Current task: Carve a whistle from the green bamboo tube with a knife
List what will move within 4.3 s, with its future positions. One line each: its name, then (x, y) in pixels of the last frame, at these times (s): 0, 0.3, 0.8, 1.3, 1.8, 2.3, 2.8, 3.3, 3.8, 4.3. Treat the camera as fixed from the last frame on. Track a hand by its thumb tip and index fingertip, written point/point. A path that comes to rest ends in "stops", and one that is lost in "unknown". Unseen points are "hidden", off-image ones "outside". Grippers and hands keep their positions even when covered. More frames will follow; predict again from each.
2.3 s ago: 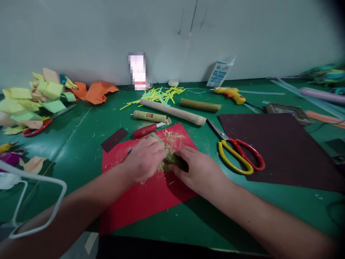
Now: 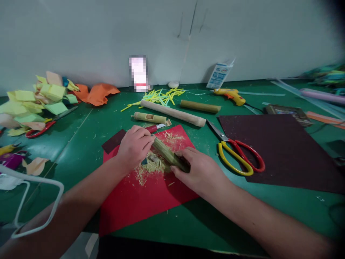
small blue sandpaper piece: hidden hidden hidden hidden (147, 131) (147, 133) (153, 137) (153, 139) (164, 150) (157, 142)
left hand: (153, 140)/(156, 139) (157, 146)/(160, 147) (156, 147)/(158, 148) (157, 148)/(158, 149) (146, 130)/(146, 128) (147, 133)/(147, 128) (150, 141)/(154, 139) (155, 143)/(156, 141) (158, 151)/(158, 154) (158, 149)/(157, 152)

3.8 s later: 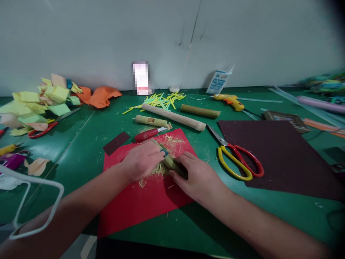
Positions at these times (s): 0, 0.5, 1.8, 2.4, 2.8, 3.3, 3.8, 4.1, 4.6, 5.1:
small blue sandpaper piece: (164, 153) (158, 144) (164, 154) (159, 150) (156, 148) (166, 159) (162, 154) (160, 151) (157, 145) (151, 136)
left hand: (159, 153)/(158, 156) (158, 151)/(157, 154) (160, 155)/(166, 152) (152, 149)/(160, 145) (157, 150)/(162, 146) (159, 170)/(171, 157) (157, 161)/(167, 150) (156, 161)/(168, 155) (156, 148)/(159, 147) (150, 137)/(147, 135)

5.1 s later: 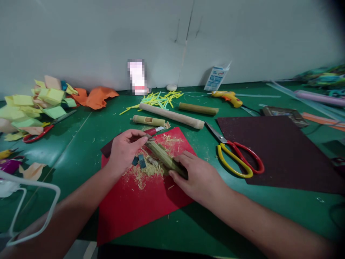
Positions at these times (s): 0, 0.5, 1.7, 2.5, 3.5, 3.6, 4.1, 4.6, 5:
small blue sandpaper piece: (149, 137) (151, 142) (157, 146) (162, 148) (154, 138) (162, 148) (153, 139) (166, 153) (152, 138)
left hand: (148, 138)/(145, 136) (147, 146)/(153, 143) (154, 153)/(158, 151) (157, 151)/(160, 151) (154, 145)/(156, 144) (160, 152)/(162, 151) (157, 151)/(160, 150) (162, 157)/(165, 156) (157, 149)/(159, 150)
right hand: (173, 170)/(175, 167) (173, 171)/(175, 167) (174, 170)/(175, 167) (175, 169)/(175, 166) (176, 170)/(180, 168) (176, 170)/(179, 169) (175, 171)/(180, 170) (175, 172)/(181, 172) (174, 172)/(182, 172)

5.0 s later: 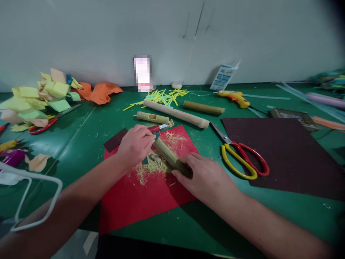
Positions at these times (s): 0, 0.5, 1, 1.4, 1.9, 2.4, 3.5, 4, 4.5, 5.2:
green bamboo tube: (171, 156) (173, 160) (174, 163) (172, 157) (172, 159) (173, 160) (173, 165) (172, 158) (173, 162) (172, 159)
small blue sandpaper piece: (156, 136) (168, 149) (172, 155) (160, 138) (157, 138) (164, 145) (171, 153) (160, 140) (167, 151) (160, 139)
left hand: (161, 147)/(162, 148) (164, 152)/(166, 152) (165, 152)/(167, 152) (163, 149)/(163, 150) (154, 139)/(155, 140) (165, 150)/(166, 150) (166, 155)/(170, 154) (163, 150)/(165, 150) (162, 152)/(166, 150) (161, 149)/(165, 150)

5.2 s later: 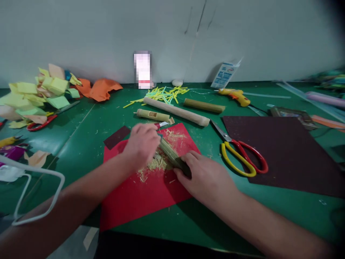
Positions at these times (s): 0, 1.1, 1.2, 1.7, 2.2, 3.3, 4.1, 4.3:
green bamboo tube: (172, 156) (171, 156) (175, 162) (170, 156) (166, 168) (169, 158) stops
small blue sandpaper piece: (160, 137) (175, 155) (176, 157) hidden hidden hidden (169, 149) (162, 142)
left hand: (161, 147)/(165, 147) (162, 146)/(166, 146) (167, 156)/(174, 154) (150, 132)/(153, 131) (147, 133)/(150, 133) (153, 141)/(156, 139) (162, 152)/(167, 150) (160, 148)/(164, 149)
right hand: (180, 169)/(184, 168) (180, 168)/(185, 168) (180, 170)/(185, 169) (188, 143)/(181, 139) (161, 155)/(161, 156) (177, 168)/(176, 159) (176, 168)/(172, 159) (175, 168)/(172, 158)

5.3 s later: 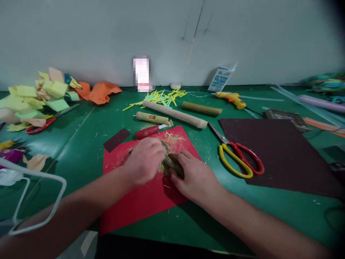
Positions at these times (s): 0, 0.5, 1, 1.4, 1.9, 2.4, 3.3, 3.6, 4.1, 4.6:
left hand: (162, 154)/(167, 151) (164, 155)/(168, 153) (163, 156)/(167, 153) (159, 152)/(166, 146) (164, 153)/(168, 151) (163, 151)/(165, 151) (162, 148)/(165, 149) (156, 142)/(160, 141) (165, 150)/(165, 151) (162, 148)/(165, 147)
right hand: (174, 169)/(171, 160) (174, 168)/(177, 167) (175, 168)/(178, 167) (175, 168)/(178, 166) (176, 169)/(178, 167) (176, 168)/(178, 167) (176, 168)/(176, 165) (179, 168)/(182, 163) (177, 168)/(181, 167) (176, 168)/(181, 167)

